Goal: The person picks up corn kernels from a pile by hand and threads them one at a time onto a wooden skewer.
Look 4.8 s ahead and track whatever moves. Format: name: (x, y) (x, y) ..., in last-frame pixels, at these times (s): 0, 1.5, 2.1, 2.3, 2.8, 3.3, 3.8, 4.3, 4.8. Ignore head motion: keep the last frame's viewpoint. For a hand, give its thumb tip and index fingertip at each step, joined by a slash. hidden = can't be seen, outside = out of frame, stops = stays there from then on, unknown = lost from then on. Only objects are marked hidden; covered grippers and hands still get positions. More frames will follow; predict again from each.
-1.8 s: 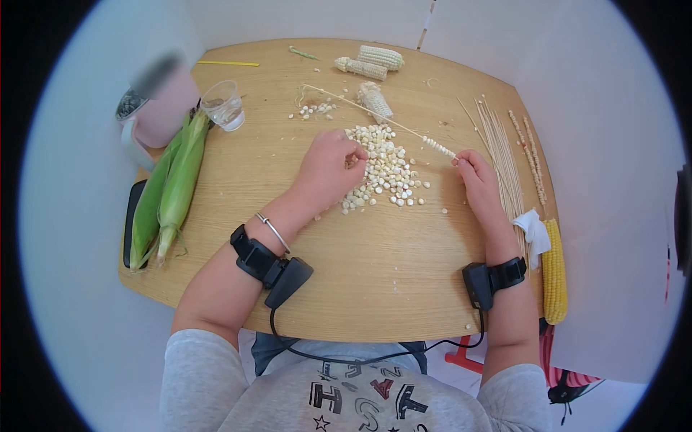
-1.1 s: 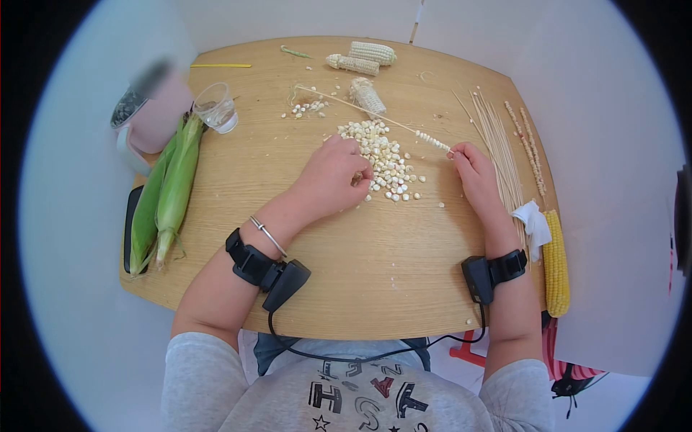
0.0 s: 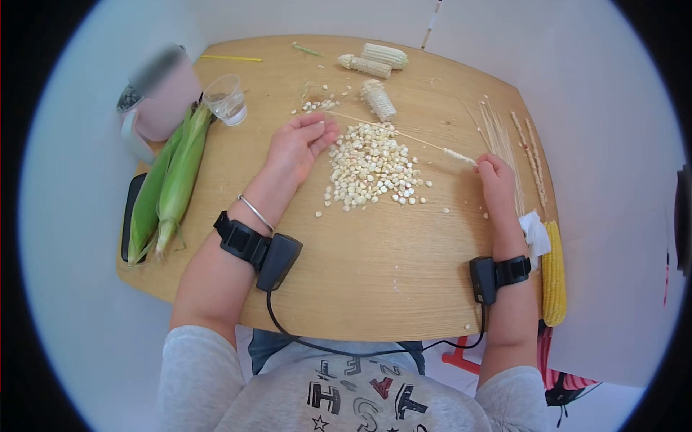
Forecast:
wooden skewer with corn kernels: (405, 135) (407, 147) (405, 138) (404, 138) (401, 138) (376, 136) (347, 134) (376, 114) (382, 118)
white corn kernel: (323, 118) (327, 131) (323, 116) (323, 114) (326, 114) (351, 126) (385, 151) (411, 136) (416, 138)
left hand: (321, 124)/(322, 116) (323, 128)/(324, 119) (317, 116)/(322, 113) (317, 116)/(324, 115) (318, 113)/(323, 115) (340, 122)/(347, 123) (378, 150)/(381, 149) (373, 150)/(372, 149) (383, 196)/(389, 188)
right hand: (481, 163)/(476, 167) (481, 166)/(477, 169) (480, 165)/(475, 171) (479, 165)/(474, 170) (476, 167)/(472, 171) (457, 170)/(452, 172) (434, 177)/(429, 176) (451, 165)/(446, 166) (457, 163)/(451, 165)

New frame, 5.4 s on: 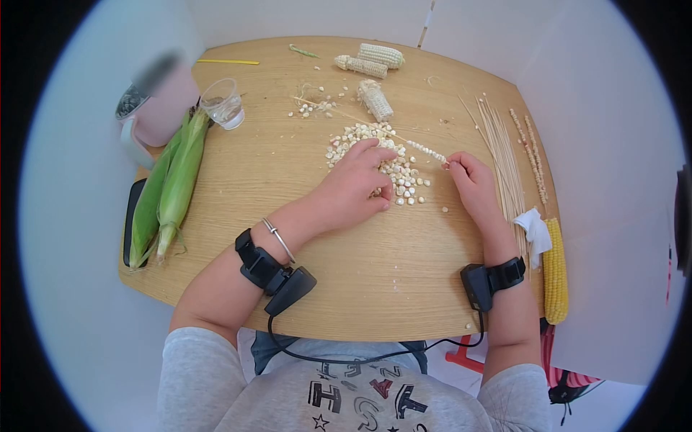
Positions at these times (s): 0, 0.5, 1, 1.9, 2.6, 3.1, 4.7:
wooden skewer with corn kernels: (375, 126) (373, 130) (376, 127) (391, 137) (391, 139) (391, 139) hidden
left hand: (384, 207)/(387, 199) (388, 205)/(401, 198) (343, 141)/(344, 135) (304, 119)/(311, 116) (303, 118)/(311, 117) (303, 116)/(309, 116) (308, 117)/(312, 112)
right hand: (453, 164)/(448, 164) (453, 164)/(447, 166) (455, 164)/(449, 164) (470, 164)/(464, 164) stops

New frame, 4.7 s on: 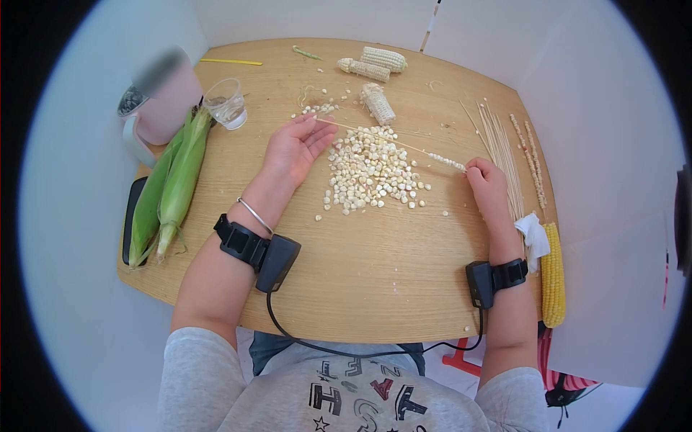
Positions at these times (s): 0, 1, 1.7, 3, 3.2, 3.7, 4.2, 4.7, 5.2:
wooden skewer with corn kernels: hidden (398, 143) (390, 142) (378, 124) (383, 126) (386, 129) stops
white corn kernel: (316, 118) (321, 117) (335, 122) (415, 143) stops
left hand: (311, 119)/(315, 114) (319, 121)/(323, 114) (332, 125)/(339, 121) (356, 143)/(356, 135) (350, 147)/(353, 142) (363, 171)/(362, 169) (360, 185)/(365, 182) (352, 170)/(362, 167) (360, 156)/(362, 154)

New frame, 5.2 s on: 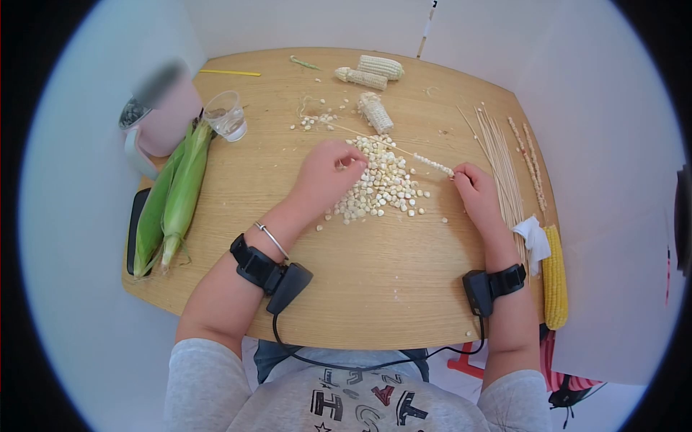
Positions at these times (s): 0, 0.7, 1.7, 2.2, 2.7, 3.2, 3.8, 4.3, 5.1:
wooden skewer with corn kernels: (384, 143) (395, 145) (395, 156) stops
left hand: (358, 167)/(360, 164) (311, 143)/(317, 129) (313, 144)/(311, 123) (311, 141)/(306, 127) (308, 136)/(312, 128) (315, 140)/(318, 129) (309, 134)/(316, 127) (312, 135)/(317, 126) (312, 139)/(314, 129)
right hand: (457, 176)/(453, 177) (468, 176)/(463, 176) stops

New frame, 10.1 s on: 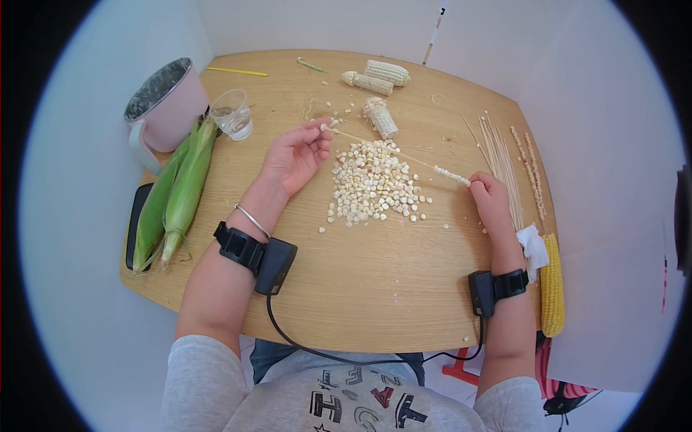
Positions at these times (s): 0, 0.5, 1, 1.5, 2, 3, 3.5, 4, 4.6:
wooden skewer with corn kernels: (401, 154) (400, 151) (401, 153) (403, 153) (400, 152) (351, 163) (380, 145) stops
white corn kernel: (323, 127) (323, 125) (324, 125) (329, 128) (335, 131) (390, 175) (409, 158) stops
left hand: (317, 129)/(326, 122) (317, 126)/(329, 125) (318, 126)/(328, 125) (323, 129)/(332, 126) (329, 133)/(336, 128) (389, 182)/(393, 174) (364, 174)/(370, 168) (362, 175)/(363, 171) (364, 196)/(370, 196)
right hand: (474, 184)/(470, 187) (474, 182)/(468, 186) (474, 183)/(470, 186) (475, 183)/(471, 186) (474, 183)/(470, 187) (438, 195)/(432, 198) (454, 182)/(449, 186) stops

